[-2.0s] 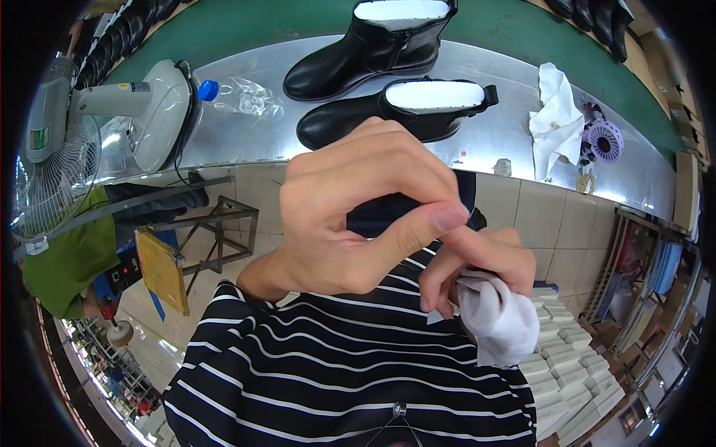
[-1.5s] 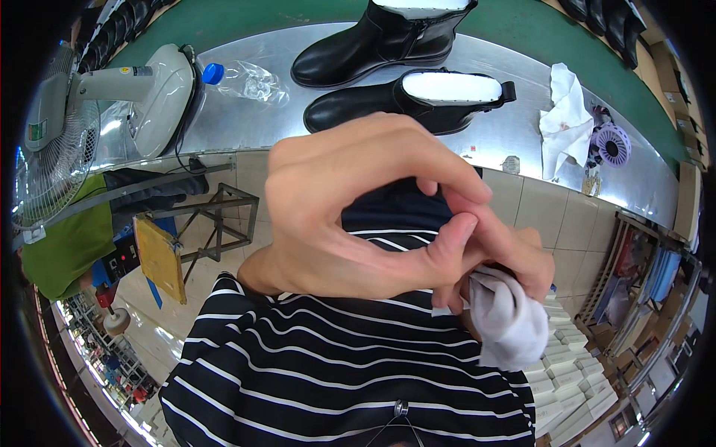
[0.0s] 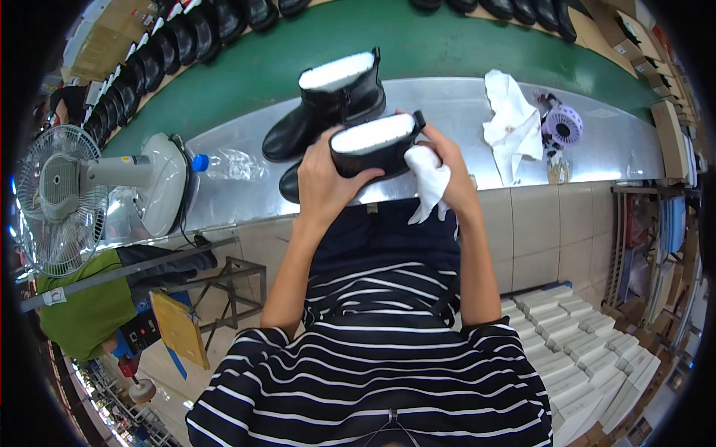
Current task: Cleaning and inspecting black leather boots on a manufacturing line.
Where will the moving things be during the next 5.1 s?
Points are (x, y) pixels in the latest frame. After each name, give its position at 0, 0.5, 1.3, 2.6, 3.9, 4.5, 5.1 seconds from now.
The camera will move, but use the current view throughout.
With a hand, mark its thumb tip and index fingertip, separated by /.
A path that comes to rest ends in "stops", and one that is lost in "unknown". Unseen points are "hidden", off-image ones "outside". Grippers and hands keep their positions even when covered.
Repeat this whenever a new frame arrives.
black leather ankle boot: (364, 154) (356, 209) (266, 235) (327, 270) (359, 145) (350, 120) outside
black leather ankle boot: (327, 106) (327, 106) (327, 106) (327, 106) (327, 106) (313, 74) outside
white wiping cloth: (427, 182) (450, 272) (394, 325) (419, 315) (501, 261) (450, 95) (420, 67)
left hand: (378, 175)/(346, 132) (355, 222)/(332, 190) (308, 287)/(321, 300) (314, 308)/(357, 290) (377, 151)/(348, 119) (357, 107)/(338, 82) outside
right hand: (412, 157)/(409, 116) (412, 241)/(400, 188) (377, 326)/(355, 286) (400, 331)/(376, 316) (524, 213)/(506, 215) (470, 57)/(455, 66) (439, 34)/(425, 46)

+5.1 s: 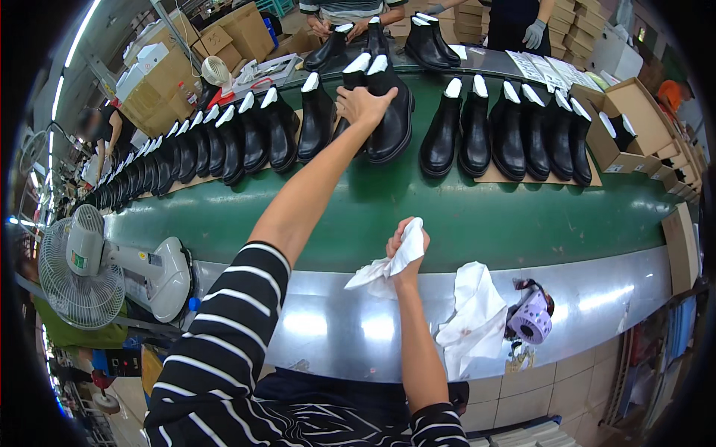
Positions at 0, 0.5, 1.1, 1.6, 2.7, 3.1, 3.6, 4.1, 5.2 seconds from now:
black leather ankle boot: (388, 112) (393, 122) (397, 122) (374, 119) (377, 120) (377, 120) (377, 120) (377, 120) (383, 121)
black leather ankle boot: (352, 95) (361, 116) (365, 120) (341, 118) (347, 126) stops
white wiping cloth: (394, 257) (397, 257) (398, 259) (397, 256) (398, 258) (399, 257) (392, 257) (418, 254) (409, 253)
black leather ankle boot: (315, 118) (315, 118) (315, 118) (315, 118) (315, 118) (319, 115) (288, 120) (325, 299) (330, 324)
black leather ankle boot: (280, 132) (280, 132) (280, 132) (280, 132) (280, 132) (282, 128) (254, 118) (278, 291) (296, 298)
left hand: (397, 94)/(368, 97) (400, 105)/(376, 110) (404, 105)/(381, 113) (377, 101)/(358, 112) (324, 107)/(301, 104) (320, 108)/(294, 108) (287, 115)/(261, 122) (316, 316)/(291, 290) (389, 104)/(362, 103)
right hand: (420, 220)/(404, 233) (423, 218)/(406, 231) (423, 220)/(407, 232) (422, 219)/(407, 230) (422, 218)/(409, 230) (422, 219)/(409, 231) (417, 218)/(404, 228) (443, 224)/(434, 229) (428, 222)/(419, 227)

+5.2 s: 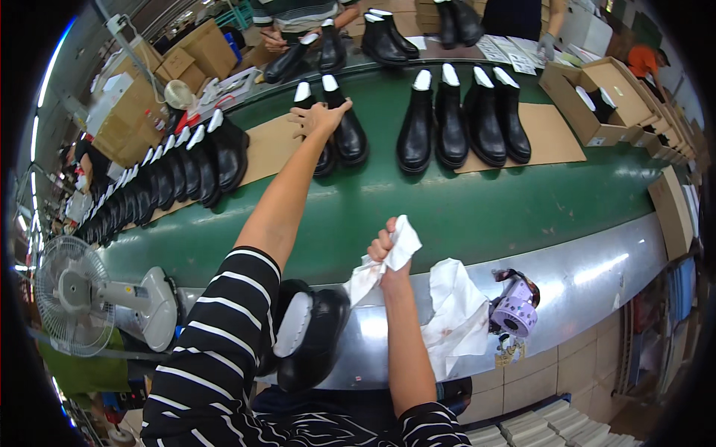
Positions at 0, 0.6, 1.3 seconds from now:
black leather ankle boot: (346, 123) (325, 126) (291, 140)
black leather ankle boot: (313, 129) (295, 127) (262, 153)
left hand: (350, 105)/(324, 107) (323, 110)/(303, 113) (285, 365)/(264, 348)

